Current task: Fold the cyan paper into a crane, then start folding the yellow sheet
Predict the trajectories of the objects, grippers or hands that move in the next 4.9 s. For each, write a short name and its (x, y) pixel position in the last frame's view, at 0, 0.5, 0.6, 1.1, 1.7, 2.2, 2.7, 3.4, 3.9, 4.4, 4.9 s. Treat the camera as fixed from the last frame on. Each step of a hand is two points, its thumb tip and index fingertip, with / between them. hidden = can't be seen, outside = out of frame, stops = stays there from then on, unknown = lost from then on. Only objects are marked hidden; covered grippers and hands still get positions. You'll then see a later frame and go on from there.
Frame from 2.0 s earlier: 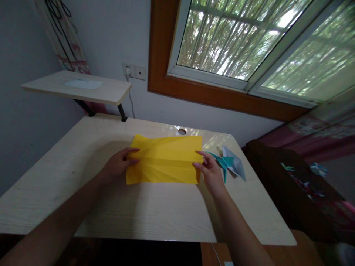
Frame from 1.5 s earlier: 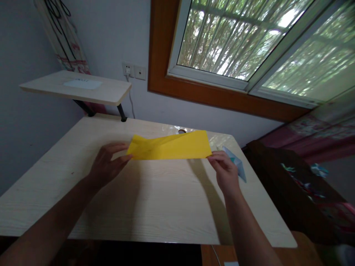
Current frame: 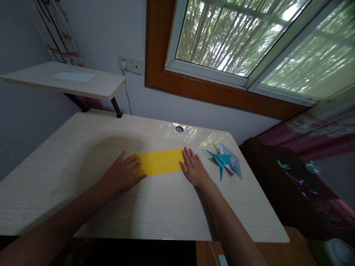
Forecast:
yellow paper sheet: (161, 163) (162, 162) (163, 162) (160, 162) (163, 163) (161, 163) (148, 157) (161, 162) (164, 156) (158, 154) (159, 152)
left hand: (146, 176)/(144, 166) (174, 169)/(175, 155) (163, 166)/(165, 154) (145, 167)/(147, 154) (141, 168)/(143, 153) (128, 156)/(131, 153) (121, 151)/(119, 153) (143, 183)/(153, 177) (149, 187)/(158, 180) (151, 186)/(157, 165) (148, 180)/(155, 179)
right hand: (181, 163)/(182, 151) (181, 163)/(182, 151) (181, 163)/(182, 151) (157, 164)/(158, 150) (183, 160)/(186, 149) (183, 160)/(186, 149) (186, 159)/(189, 146) (186, 161)/(192, 147) (187, 160)/(200, 147) (171, 172)/(166, 165) (168, 170)/(168, 170)

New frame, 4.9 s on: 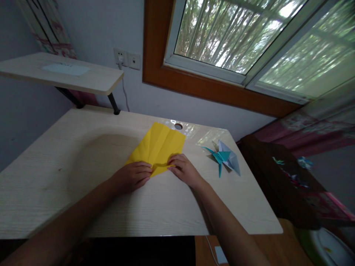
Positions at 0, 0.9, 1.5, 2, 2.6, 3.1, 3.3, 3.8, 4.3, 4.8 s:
yellow paper sheet: (159, 149) (159, 148) (157, 147) (152, 144) (152, 144) (155, 144) (155, 144) (156, 144) (153, 145) (153, 145)
left hand: (148, 178)/(155, 177) (150, 178)/(157, 172) (150, 176)/(157, 167) (150, 173)/(155, 162) (149, 172)/(155, 163) (139, 159)/(144, 153) (132, 154)/(135, 145) (133, 163)/(136, 154) (147, 170)/(154, 163) (147, 170)/(153, 162)
right hand: (168, 167)/(168, 168) (160, 169)/(156, 163) (182, 157)/(178, 148) (165, 167)/(160, 160) (162, 162)/(158, 154) (160, 164)/(156, 156) (161, 164)/(157, 156) (159, 166)/(156, 159) (156, 170)/(153, 162) (157, 169)/(153, 161)

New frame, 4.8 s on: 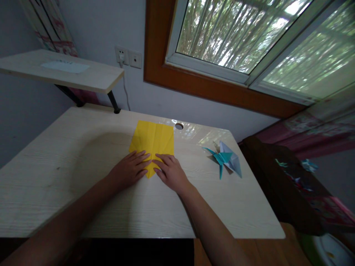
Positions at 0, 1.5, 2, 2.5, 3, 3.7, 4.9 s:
left hand: (146, 170)/(152, 162) (142, 173)/(152, 168) (144, 175)/(152, 169) (142, 168)/(148, 160) (142, 172)/(151, 166) (142, 173)/(151, 170) (141, 177)/(148, 176)
right hand: (156, 169)/(152, 161) (159, 164)/(157, 155) (160, 166)/(156, 159) (166, 161)/(161, 155) (160, 167)/(152, 159) (159, 168)/(152, 161) (161, 162)/(159, 152)

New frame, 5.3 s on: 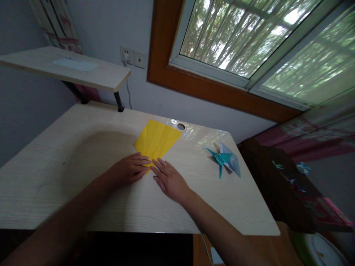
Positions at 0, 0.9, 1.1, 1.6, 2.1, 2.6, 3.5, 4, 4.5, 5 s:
left hand: (145, 171)/(152, 171) (145, 172)/(153, 170) (145, 172)/(155, 170) (139, 163)/(138, 166) (142, 165)/(150, 162) (144, 169)/(153, 166) (144, 157)/(149, 148) (140, 135)/(141, 127) (142, 168)/(149, 160) (140, 186)/(149, 179)
right hand: (156, 180)/(150, 168) (171, 151)/(172, 141) (159, 164)/(153, 156) (158, 165)/(153, 158) (158, 168)/(152, 162) (159, 170)/(151, 164) (155, 177)/(149, 171) (155, 179)/(149, 172) (155, 179)/(149, 172) (159, 180)/(151, 172)

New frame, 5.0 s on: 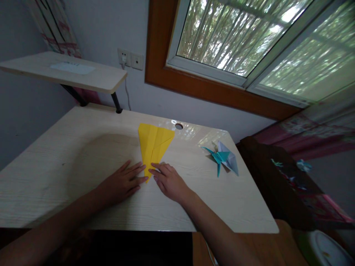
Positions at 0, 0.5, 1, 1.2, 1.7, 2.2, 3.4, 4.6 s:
yellow paper sheet: (154, 146) (155, 146) (155, 144) (154, 142) (153, 141) (157, 143) (157, 143) (161, 148)
left hand: (138, 185)/(147, 179) (136, 185)/(147, 183) (146, 174)/(154, 167) (149, 170)/(156, 167) (147, 163)/(153, 164) (146, 162)/(155, 161) (147, 153)/(143, 138) (152, 170)/(153, 150)
right hand: (156, 179)/(148, 171) (162, 177)/(157, 166) (162, 175)/(158, 164) (163, 168)/(159, 158) (161, 160)/(154, 155) (163, 157)/(158, 153) (161, 160)/(155, 159) (155, 162)/(155, 153)

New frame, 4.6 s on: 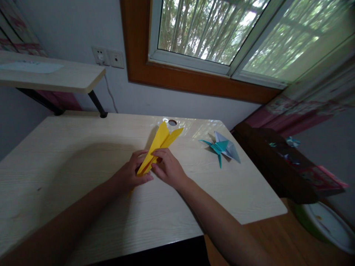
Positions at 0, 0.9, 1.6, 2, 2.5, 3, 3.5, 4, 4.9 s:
yellow paper sheet: (158, 148) (170, 143) (176, 140) (181, 140) (179, 138) (171, 139) (157, 144) (156, 138) (177, 143)
left hand: (151, 175)/(149, 151) (148, 163)/(148, 165) (148, 161)/(146, 165) (150, 165)/(149, 168) (150, 166)/(148, 172) (147, 162)/(144, 168) (148, 161)/(145, 165) (147, 159)/(145, 160) (152, 167)/(147, 177)
right hand: (153, 165)/(152, 155) (161, 156)/(160, 157) (165, 152)/(164, 157) (154, 165)/(150, 167) unknown

